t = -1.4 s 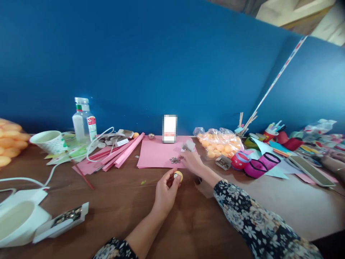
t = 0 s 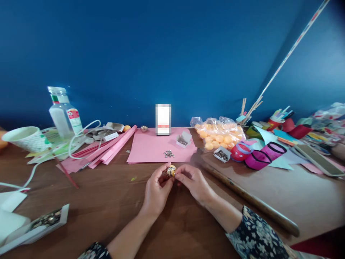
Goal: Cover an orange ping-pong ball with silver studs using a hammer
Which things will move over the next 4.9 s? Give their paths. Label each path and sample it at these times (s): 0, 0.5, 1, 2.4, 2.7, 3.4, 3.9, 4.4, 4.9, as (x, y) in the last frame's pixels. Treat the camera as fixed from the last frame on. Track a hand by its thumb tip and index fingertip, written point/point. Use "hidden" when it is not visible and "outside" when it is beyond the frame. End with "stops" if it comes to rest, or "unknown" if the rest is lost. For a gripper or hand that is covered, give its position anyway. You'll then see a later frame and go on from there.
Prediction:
orange ping-pong ball with silver studs: (171, 171) (171, 171) (171, 172) (172, 173) (172, 173) (172, 173) (171, 173) (162, 170) (160, 169)
left hand: (175, 178)/(170, 164) (174, 178)/(170, 165) (174, 178)/(170, 165) (173, 180)/(171, 166) (173, 180)/(171, 167) (174, 181)/(172, 167) (173, 175)/(171, 167) (161, 167)/(160, 160) (155, 167)/(157, 160)
right hand: (177, 174)/(177, 176) (175, 175)/(176, 177) (175, 176)/(176, 178) (175, 176)/(176, 180) (175, 176)/(176, 179) (175, 174)/(178, 179) (175, 177)/(178, 175) (179, 160)/(176, 158) (176, 156)/(174, 158)

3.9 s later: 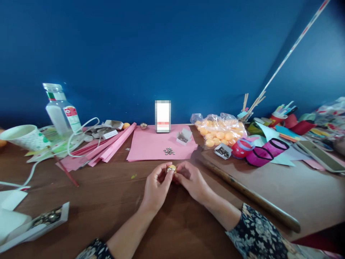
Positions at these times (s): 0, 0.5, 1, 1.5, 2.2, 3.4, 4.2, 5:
orange ping-pong ball with silver studs: (171, 170) (162, 167) (160, 166) (163, 166) (169, 167) (169, 168) stops
left hand: (174, 172)/(172, 164) (161, 165)/(160, 158) (154, 165)/(157, 157) (158, 164)/(158, 156) (174, 173)/(168, 160) (173, 174)/(167, 161) (173, 175)/(169, 162) (171, 177)/(170, 162)
right hand: (175, 174)/(178, 172) (179, 157)/(176, 155) (176, 153)/(174, 155) (175, 164)/(174, 166) (177, 168)/(176, 168) (175, 170)/(174, 172) (175, 171)/(176, 176) (175, 172)/(177, 176)

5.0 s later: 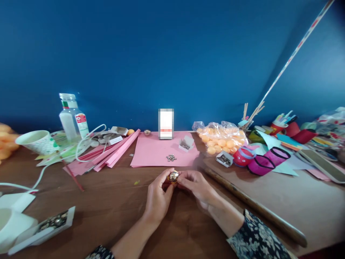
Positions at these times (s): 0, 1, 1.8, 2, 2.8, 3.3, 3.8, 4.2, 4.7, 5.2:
orange ping-pong ball with silver studs: (174, 177) (174, 175) (175, 175) (175, 174) (158, 171) (159, 170) (167, 173) (172, 174) (175, 173) (176, 173)
left hand: (174, 184)/(173, 169) (173, 176)/(173, 168) (171, 175)/(173, 169) (171, 176)/(173, 168) (153, 168)/(156, 162) (161, 170)/(158, 162) (173, 176)/(165, 166) (177, 179)/(171, 167) (176, 178)/(171, 165) (177, 179)/(173, 165)
right hand: (178, 179)/(180, 183) (177, 178)/(176, 171) (180, 174)/(177, 169) (181, 174)/(178, 169) (180, 157)/(178, 158) (178, 158)/(177, 159) (187, 169)/(184, 172) (185, 173)/(182, 172) (184, 176)/(184, 177) (184, 175)/(183, 180)

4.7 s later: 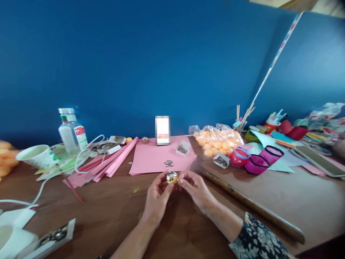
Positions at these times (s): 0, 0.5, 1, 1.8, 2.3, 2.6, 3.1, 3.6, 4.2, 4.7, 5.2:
orange ping-pong ball with silver studs: (172, 178) (172, 178) (173, 179) (172, 178) (172, 179) (172, 179) (172, 179) (172, 179) (174, 180) (174, 180) (155, 176)
left hand: (173, 183)/(168, 171) (173, 184)/(170, 170) (174, 184)/(170, 171) (174, 185)/(169, 170) (173, 185)/(169, 170) (173, 185)/(169, 170) (175, 185)/(171, 171) (173, 183)/(171, 172) (169, 181)/(171, 172) (170, 181)/(169, 170) (156, 175)/(153, 168)
right hand: (180, 180)/(180, 182) (180, 180)/(180, 184) (180, 180)/(179, 183) (179, 181)/(178, 184) (179, 181)/(176, 182) (179, 181)/(176, 184) (179, 181)/(178, 184) (178, 182)/(176, 175) (179, 181)/(176, 174) (181, 177)/(180, 177) (176, 164)/(173, 164)

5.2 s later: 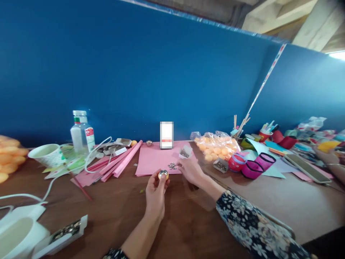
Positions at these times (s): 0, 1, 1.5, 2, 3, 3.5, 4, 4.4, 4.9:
orange ping-pong ball with silver studs: (163, 176) (173, 177) (178, 178) stops
left hand: (164, 175)/(161, 169) (172, 178)/(170, 170) (177, 180)/(174, 170) (179, 182)/(174, 170) (178, 182)/(174, 171) (179, 182)/(174, 170) (179, 183)/(174, 170) (180, 183)/(175, 171) (180, 184)/(176, 172)
right hand: (180, 166)/(178, 166) (186, 177)/(186, 178) (187, 179)/(186, 180) (186, 179)/(185, 183) (184, 180)/(184, 185) (185, 180)/(183, 185) (185, 181)/(184, 186) (185, 180)/(184, 185) (184, 180)/(185, 183)

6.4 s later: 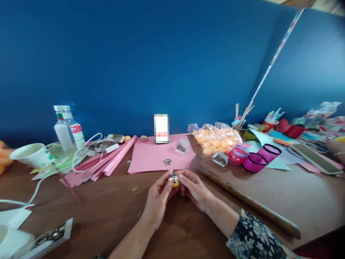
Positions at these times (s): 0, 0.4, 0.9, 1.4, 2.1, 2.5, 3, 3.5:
orange ping-pong ball with silver studs: (174, 181) (164, 176) (158, 177) (160, 176) (169, 177) stops
left hand: (172, 182)/(171, 170) (163, 176)/(161, 168) (156, 175)/(157, 170) (157, 176)/(155, 168) (171, 182)/(165, 168) (174, 184)/(167, 169) stops
right hand: (180, 174)/(177, 177) (180, 171)/(178, 169) (172, 161)/(171, 162) (173, 167)/(171, 169) (178, 178)/(178, 178) (178, 178)/(179, 182) (176, 179)/(177, 184) (176, 180)/(177, 185)

